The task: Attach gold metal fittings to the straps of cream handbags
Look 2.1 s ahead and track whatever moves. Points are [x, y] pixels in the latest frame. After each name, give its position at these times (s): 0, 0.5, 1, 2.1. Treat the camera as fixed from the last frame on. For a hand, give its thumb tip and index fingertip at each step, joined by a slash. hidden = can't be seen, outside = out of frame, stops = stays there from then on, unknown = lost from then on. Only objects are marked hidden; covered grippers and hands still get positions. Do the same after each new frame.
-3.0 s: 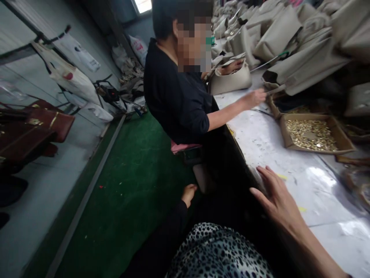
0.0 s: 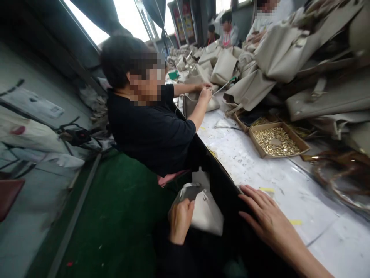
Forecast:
cream handbag: [202, 208] outside outside outside
right hand: [242, 212]/[239, 198] [244, 231]/[236, 199] unknown

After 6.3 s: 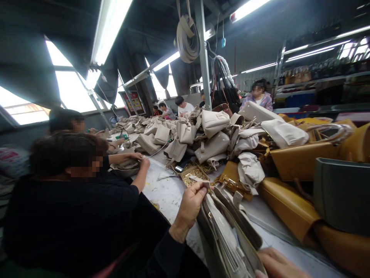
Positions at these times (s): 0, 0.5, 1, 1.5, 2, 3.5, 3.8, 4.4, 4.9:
cream handbag: [230, 232] [222, 249] [221, 254] [234, 248] [236, 251] [226, 230] [224, 228] [216, 213] [216, 216]
cream zippered inner pouch: [224, 243] [209, 266] [211, 270] [217, 260] [218, 259] [212, 246] [215, 242] hidden hidden
left hand: [209, 187]/[212, 184] [214, 203]/[212, 197] unknown

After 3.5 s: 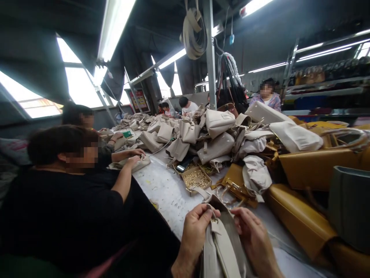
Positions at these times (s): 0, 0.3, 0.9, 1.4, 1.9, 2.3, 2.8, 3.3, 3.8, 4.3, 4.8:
cream handbag: [228, 241] [226, 239] [218, 222] [217, 224] [228, 239] [240, 255] [239, 247] stops
cream zippered inner pouch: [213, 259] [216, 255] hidden hidden [222, 266] outside [227, 270] stops
small gold metal fitting: hidden hidden hidden hidden [200, 164] [221, 195] [220, 199] stops
left hand: [215, 208]/[218, 214] [215, 207]/[220, 215] [218, 213]/[226, 210] [223, 214]/[228, 210] [217, 209]/[222, 207] [220, 207]/[221, 208] [218, 203]/[220, 204] [219, 203]/[222, 203] [220, 203]/[222, 202] [219, 205]/[225, 205] [219, 207]/[223, 205]
right hand: [237, 213]/[230, 216] [225, 199]/[225, 200] [207, 173]/[208, 171] [206, 174]/[207, 170] [199, 164]/[200, 165] [223, 198]/[222, 195] [222, 206]/[225, 206] [223, 204]/[225, 204] [222, 203]/[225, 203] [222, 204]/[226, 205] [222, 205]/[222, 203]

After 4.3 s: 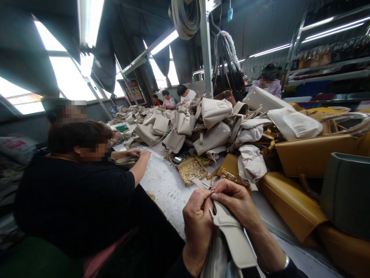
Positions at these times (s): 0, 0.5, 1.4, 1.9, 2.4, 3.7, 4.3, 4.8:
cream handbag: [228, 236] [229, 237] [229, 237] [234, 239] [225, 240] [234, 253] [239, 249] [237, 251]
cream zippered inner pouch: [216, 255] [216, 257] [216, 258] [214, 257] hidden [220, 266] stops
left hand: [210, 196]/[216, 196] [210, 198]/[214, 196] [209, 200]/[214, 197] [205, 197]/[206, 197] [215, 201]/[214, 200] [201, 196]/[202, 192] [211, 192]/[213, 187] [205, 192]/[208, 190]
right hand: [212, 195]/[217, 196] [212, 197]/[214, 194] [211, 195]/[214, 199] [242, 175]/[226, 183] unknown

